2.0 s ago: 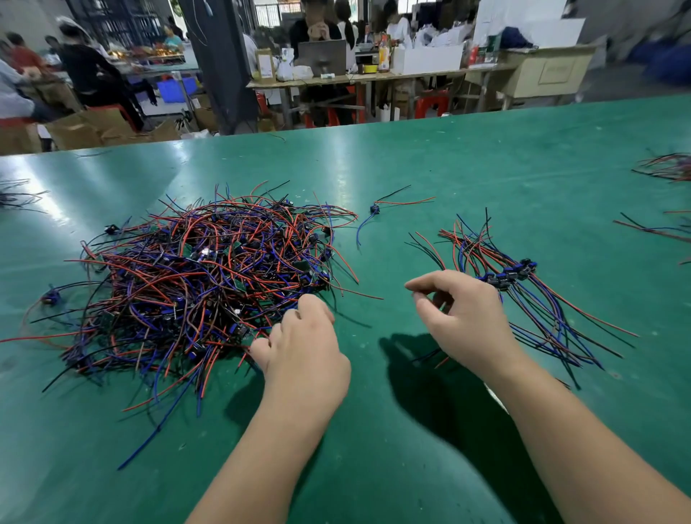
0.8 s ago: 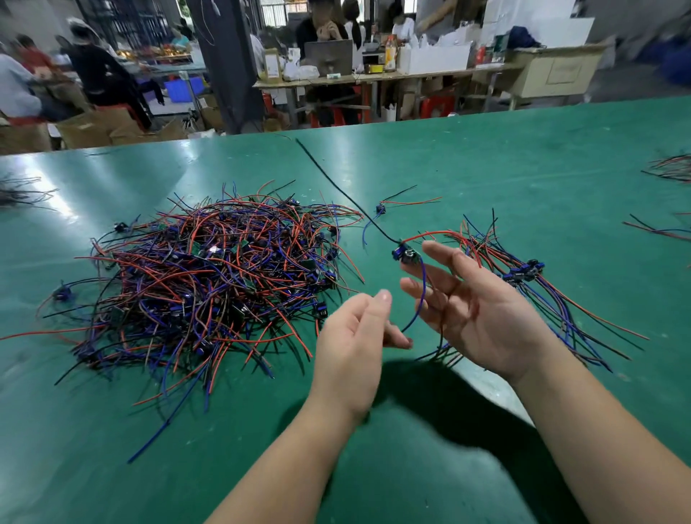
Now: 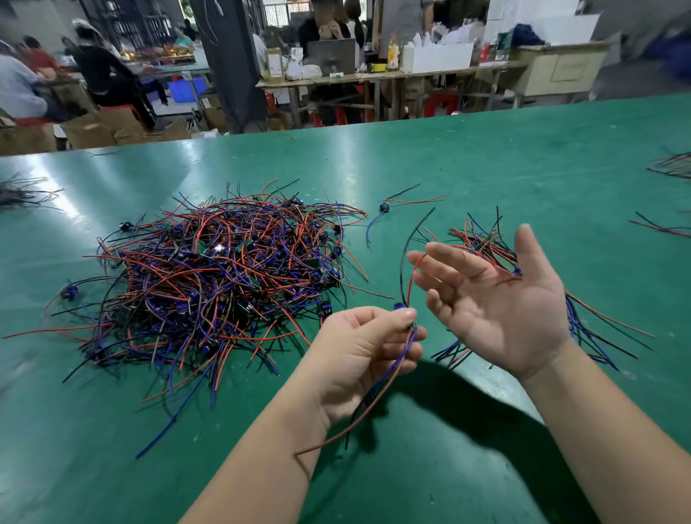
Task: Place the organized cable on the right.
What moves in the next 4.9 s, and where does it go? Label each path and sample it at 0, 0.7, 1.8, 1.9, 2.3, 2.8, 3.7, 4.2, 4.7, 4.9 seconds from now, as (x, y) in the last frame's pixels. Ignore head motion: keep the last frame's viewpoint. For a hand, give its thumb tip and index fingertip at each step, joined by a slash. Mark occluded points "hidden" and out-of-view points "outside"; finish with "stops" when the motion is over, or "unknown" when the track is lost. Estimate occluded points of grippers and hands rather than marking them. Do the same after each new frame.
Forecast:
red, blue and black cable with small module: (402, 311) (413, 311) (408, 306) (388, 292) (402, 301) (454, 285) (417, 344) (451, 263) (459, 289) (458, 290)
left hand: (416, 319)/(408, 331) (422, 327)/(420, 320) (420, 324)/(416, 321) (403, 307)/(400, 303) (431, 324)/(408, 300) (368, 310)/(421, 303) (423, 327)/(415, 344) (390, 295)/(411, 306) (326, 320)/(317, 291) (329, 319)/(319, 297)
right hand: (515, 221)/(430, 246) (416, 293)/(402, 304) (441, 290)/(444, 268) (413, 315)/(419, 263) (430, 284)/(415, 278) (443, 265)/(431, 264) (507, 246)/(518, 240) (434, 272)/(449, 255) (455, 292)/(463, 299) (462, 281)/(461, 287)

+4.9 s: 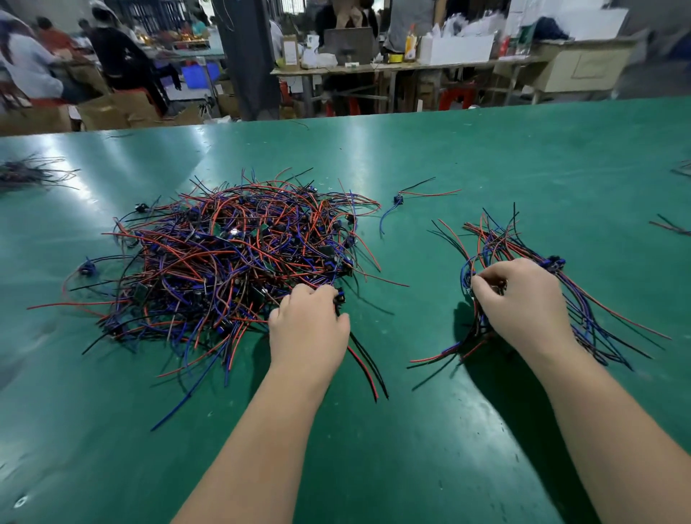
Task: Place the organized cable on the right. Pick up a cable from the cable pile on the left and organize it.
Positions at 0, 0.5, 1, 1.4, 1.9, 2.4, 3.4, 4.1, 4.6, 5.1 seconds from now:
red, blue and black cable with small module: hidden (324, 258) (445, 224) (406, 262) (410, 291) (441, 309) (403, 276) (444, 309) (450, 347) (414, 295)
left hand: (342, 305)/(332, 284) (335, 261)/(319, 247) (458, 316)/(432, 320) (403, 270)/(412, 263) (424, 301)/(419, 286) (454, 324)/(449, 319) (429, 300)/(404, 278) (458, 320)/(443, 308) (464, 365)/(461, 356) (417, 293)/(419, 296)
right hand: (478, 274)/(476, 281) (448, 271)/(444, 282) (454, 267)/(432, 258) (419, 316)/(389, 327) (428, 282)/(405, 281) (450, 274)/(446, 277) (466, 260)/(463, 262) (444, 283)/(439, 282) (546, 218)/(537, 225) (410, 313)/(411, 291)

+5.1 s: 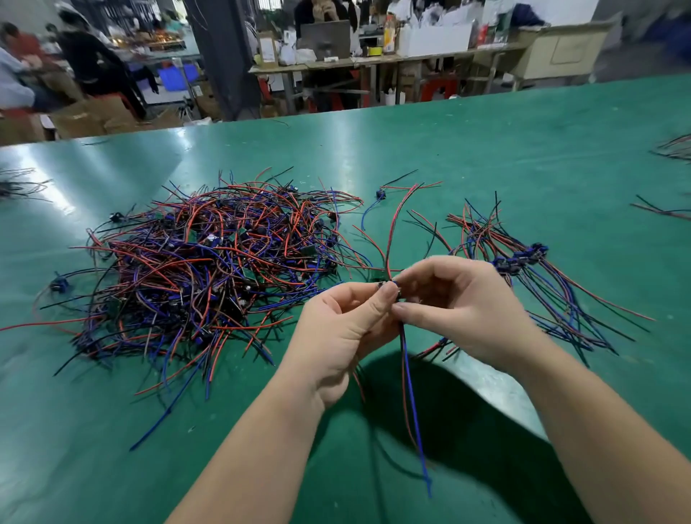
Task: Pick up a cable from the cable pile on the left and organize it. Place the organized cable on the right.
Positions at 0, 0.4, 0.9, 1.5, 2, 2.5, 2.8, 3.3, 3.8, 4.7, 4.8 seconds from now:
red, blue and black cable with small module: (393, 294) (408, 261) (457, 282) (450, 270) (450, 270) (450, 270) hidden hidden hidden hidden hidden
red, blue and black cable with small module: (377, 277) (377, 277) (377, 277) (377, 277) (377, 277) (395, 292) (399, 269) (392, 273) (404, 297) (428, 327) (441, 354)
left hand: (396, 291)/(399, 294) (402, 286)/(419, 284) (355, 282)/(371, 282) (364, 311)/(362, 288) (365, 307)/(367, 289) (359, 303)/(364, 284) (372, 280)/(378, 288) (403, 285)/(388, 253) (407, 295)/(406, 294) (435, 341)/(436, 332) (450, 369)/(460, 356)
right hand: (391, 312)/(391, 289) (410, 275)/(413, 251) (462, 270)/(455, 267) (382, 318)/(379, 260) (377, 314)/(379, 299) (391, 301)/(385, 274) (413, 269)/(396, 263) (405, 277)/(401, 268) (446, 281)/(416, 233) (460, 244)/(445, 243) (469, 233)/(458, 234)

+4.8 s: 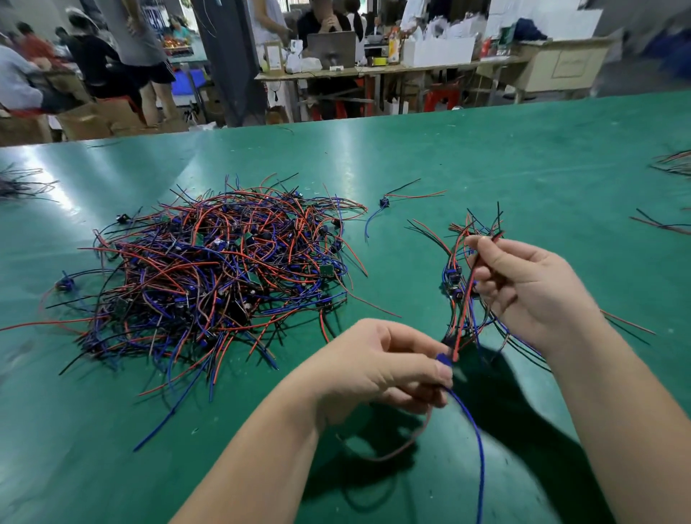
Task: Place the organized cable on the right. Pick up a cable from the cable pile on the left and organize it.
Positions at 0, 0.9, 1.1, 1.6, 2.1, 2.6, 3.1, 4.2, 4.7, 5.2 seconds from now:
red, blue and black cable with small module: (445, 362) (399, 296) (430, 319) (429, 318) (430, 356) (415, 301) (476, 238) hidden hidden hidden
red, blue and black cable with small module: hidden hidden hidden hidden hidden hidden hidden hidden (393, 265) (372, 273)
left hand: (453, 377)/(463, 364) (428, 298)/(389, 295) (447, 327)/(423, 311) (437, 334)/(412, 315) (444, 362)/(437, 350) (405, 292)/(418, 300) (380, 282)/(397, 291) (309, 269)/(297, 254) (428, 351)/(441, 337) (364, 266)/(390, 266)
right hand: (472, 244)/(462, 244) (436, 289)/(397, 275) (424, 288)/(415, 288) (419, 292)/(420, 295) (495, 255)/(494, 237) (403, 312)/(400, 295) (467, 241)/(470, 233) (436, 285)/(425, 279) (429, 267)/(410, 255) (412, 329)/(386, 311)

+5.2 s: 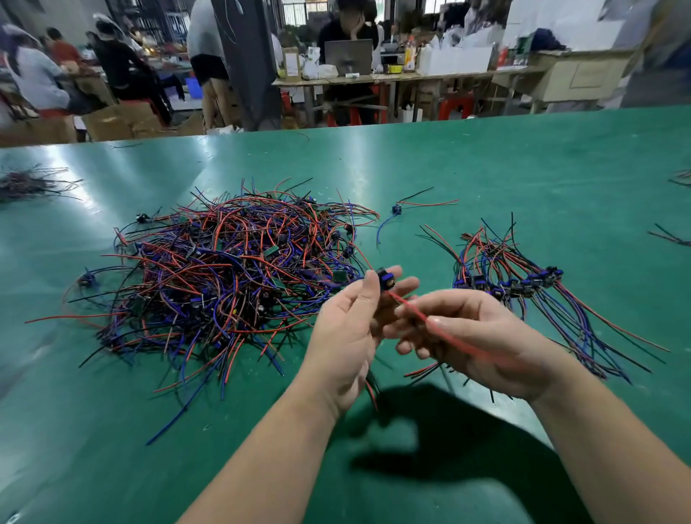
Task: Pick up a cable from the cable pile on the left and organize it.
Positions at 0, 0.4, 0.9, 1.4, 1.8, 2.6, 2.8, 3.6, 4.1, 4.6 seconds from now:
red, blue and black cable with small module: (384, 280) (410, 307) (428, 338) (429, 324) (451, 368) (434, 325) (408, 305) (430, 320) (426, 330) (466, 388)
left hand: (376, 273)/(403, 273) (402, 294)/(438, 313) (432, 320)/(456, 352) (440, 336)/(443, 329) (459, 383)/(459, 364) (442, 336)/(429, 321) (440, 314)/(402, 311) (449, 324)/(432, 319) (427, 317)/(425, 318) (478, 392)/(470, 389)
right hand: (423, 337)/(398, 318) (443, 272)/(407, 300) (424, 320)/(410, 317) (427, 318)/(431, 319) (494, 256)/(504, 262) (479, 268)/(476, 268) (433, 320)/(420, 300) (424, 307)/(419, 306) (419, 300)/(422, 310) (507, 249)/(504, 256)

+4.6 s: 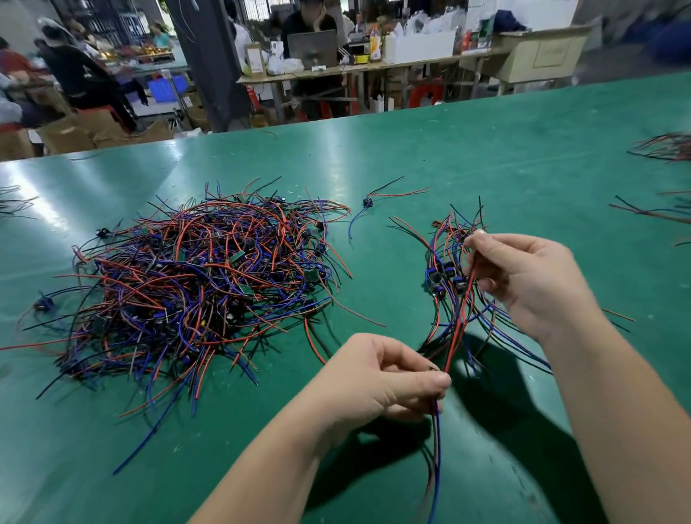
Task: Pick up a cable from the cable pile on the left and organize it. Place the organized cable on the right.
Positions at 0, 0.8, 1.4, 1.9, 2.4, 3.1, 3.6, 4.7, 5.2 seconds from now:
red, blue and black cable with small module: (437, 378) (375, 310) (488, 254) (466, 279) hidden hidden hidden hidden hidden
red, blue and black cable with small module: hidden hidden hidden hidden hidden (400, 299) (428, 350) (356, 279) (416, 306)
left hand: (448, 382)/(440, 379) (372, 297)/(378, 304) (325, 293)/(332, 284) (306, 307)/(303, 309) (412, 315)/(415, 293) (397, 305)/(413, 307) (438, 362)/(441, 371) (379, 288)/(356, 283) (418, 316)/(417, 303)
right hand: (469, 234)/(466, 243) (369, 328)/(374, 304) (486, 263)/(479, 248) (482, 281)/(475, 277) (368, 336)/(371, 328) (421, 270)/(406, 253) (444, 250)/(445, 253) (384, 319)/(374, 289) (414, 281)/(416, 280)

